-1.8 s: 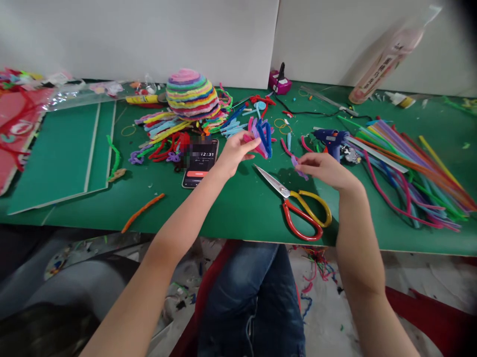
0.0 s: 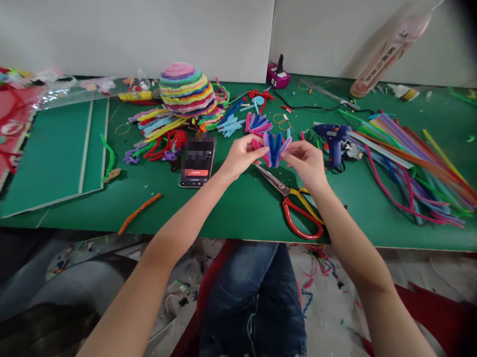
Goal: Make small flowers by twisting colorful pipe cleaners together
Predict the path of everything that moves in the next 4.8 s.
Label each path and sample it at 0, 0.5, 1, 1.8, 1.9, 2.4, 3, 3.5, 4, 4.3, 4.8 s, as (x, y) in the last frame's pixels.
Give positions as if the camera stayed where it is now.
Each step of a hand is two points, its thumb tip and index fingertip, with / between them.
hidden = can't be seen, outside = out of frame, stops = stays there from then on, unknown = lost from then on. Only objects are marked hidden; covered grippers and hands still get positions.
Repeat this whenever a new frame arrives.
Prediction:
pink, purple and blue pipe cleaner fan: (271, 150) (268, 145) (267, 140) (268, 139) (268, 139) (272, 136) (275, 133) (274, 133) (257, 171) (264, 161) (266, 153)
short purple pipe cleaner piece: (283, 149) (282, 143) (280, 138) (281, 138) (281, 137) (288, 134) (290, 134) (286, 140) (267, 178) (274, 165) (273, 155)
left hand: (268, 148)/(264, 146) (268, 144)/(261, 144) (268, 139)/(259, 140) (267, 139)/(259, 140) (268, 139)/(259, 140) (271, 138)/(266, 135) (281, 151)/(279, 153) (267, 143)/(269, 134) (271, 166)/(273, 165) (270, 161)/(271, 157) (272, 154)/(271, 147)
right hand: (279, 154)/(284, 150) (281, 148)/(283, 149) (272, 155)/(273, 158) (272, 158)/(272, 158) (272, 158)/(272, 158) (277, 154)/(278, 156) (277, 152)/(277, 154) (286, 150)/(284, 151) (278, 167)/(271, 162) (287, 149)/(284, 145) (275, 153)/(278, 149)

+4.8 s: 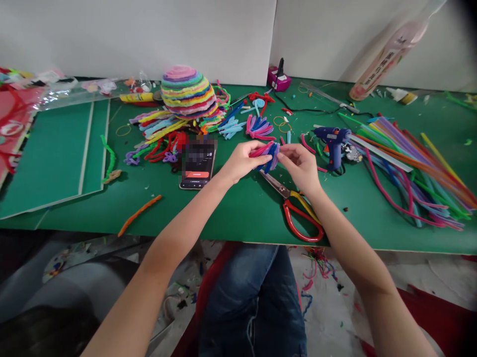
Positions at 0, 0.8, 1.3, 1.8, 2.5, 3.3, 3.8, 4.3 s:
pink, purple and blue pipe cleaner fan: (267, 156) (266, 164) (267, 166) (266, 163) (264, 167) (265, 167) (274, 155) (285, 150)
short purple pipe cleaner piece: (274, 158) (275, 161) hidden hidden hidden hidden (284, 152) (286, 161)
left hand: (273, 157)/(272, 150) (272, 155)/(271, 149) (272, 156)/(272, 151) (271, 153)/(275, 150) (271, 155)/(270, 155) (271, 154)/(271, 154) (274, 153)/(280, 149) (263, 160)/(279, 150)
right hand: (276, 155)/(279, 151) (275, 157)/(276, 154) (275, 159)/(275, 155) (275, 158)/(275, 155) (274, 160)/(272, 155) (274, 158)/(273, 154) (293, 138)/(276, 162) (288, 144)/(290, 153)

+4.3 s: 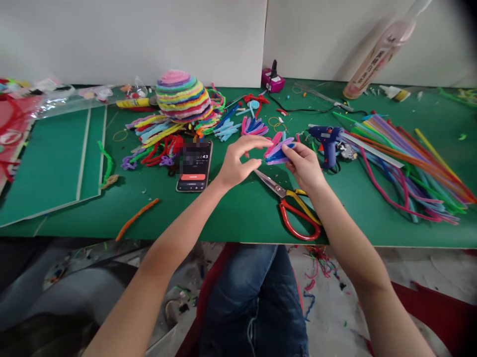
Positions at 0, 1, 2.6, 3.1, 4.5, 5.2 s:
pink, purple and blue pipe cleaner fan: (278, 150) (266, 155) (258, 151) (256, 153) (252, 149) (247, 149)
left hand: (257, 160)/(273, 150) (272, 161)/(268, 163) (274, 163)/(260, 143) (259, 144)/(259, 142) (256, 149)/(258, 139) (251, 146)/(251, 135)
right hand: (281, 144)/(284, 153) (273, 161)/(278, 150) (272, 162)/(272, 161) (286, 150)/(283, 155) (287, 155)/(283, 156) unknown

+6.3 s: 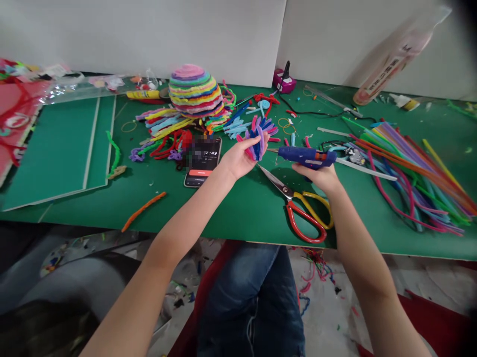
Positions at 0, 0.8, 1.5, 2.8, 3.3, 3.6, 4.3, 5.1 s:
blue hot glue gun: (307, 157) (300, 162) (301, 160) (340, 143) stops
short pink pipe cleaner piece: (307, 142) (307, 142) (307, 142) (307, 142) (307, 142) (307, 142) (308, 142) (348, 109)
left hand: (259, 137)/(264, 126) (260, 139)/(264, 126) (262, 141)/(266, 128) (261, 138)/(265, 135) (250, 136)/(255, 128) (243, 127)/(251, 123) (256, 137)/(255, 125) (262, 146)/(262, 131)
right hand: (291, 166)/(298, 164) (287, 171)/(294, 166) (289, 169)/(296, 167) (327, 145)/(336, 145) (321, 157)/(350, 149) (336, 173)/(349, 176) (316, 151)/(316, 151) (354, 122)/(354, 118)

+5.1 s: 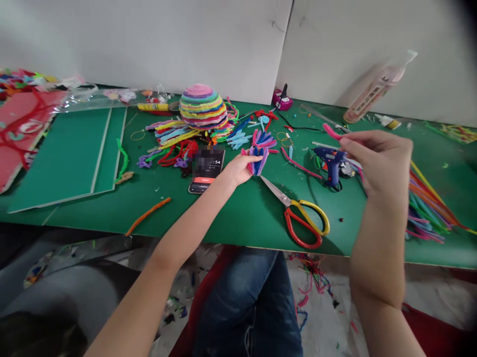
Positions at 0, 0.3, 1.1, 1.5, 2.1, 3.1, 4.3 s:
short pink pipe cleaner piece: (333, 133) (292, 147) (278, 164) (277, 164) (276, 162) (276, 160) (272, 156)
left hand: (261, 157)/(262, 143) (259, 153)/(259, 140) (266, 155)/(264, 136) (268, 157)/(267, 137) (270, 160)/(271, 142) (279, 164)/(275, 157) (275, 160)/(267, 155)
right hand: (340, 140)/(340, 136) (295, 151)/(296, 147) (273, 166)/(277, 165) (272, 167)/(277, 165) (272, 167)/(276, 165) (274, 168)/(277, 165) (269, 170)/(269, 173)

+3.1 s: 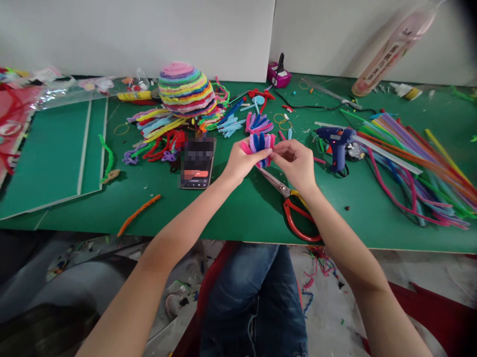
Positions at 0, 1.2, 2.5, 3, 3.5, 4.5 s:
pink, purple and blue pipe cleaner fan: (258, 148) (253, 144) (241, 139) (251, 145) (244, 138) (265, 149)
short pink pipe cleaner piece: (271, 146) (267, 141) (253, 135) (264, 141) (255, 134) (266, 135)
left hand: (276, 149)/(270, 142) (270, 145)/(261, 141) (256, 131)/(247, 131) (265, 140)/(259, 141) (257, 130)/(248, 132) (266, 147)/(271, 135)
right hand: (270, 155)/(273, 151) (264, 158)/(265, 161) (269, 151)/(268, 164) (264, 157)/(263, 162) (261, 158)/(264, 154) (285, 149)/(279, 147)

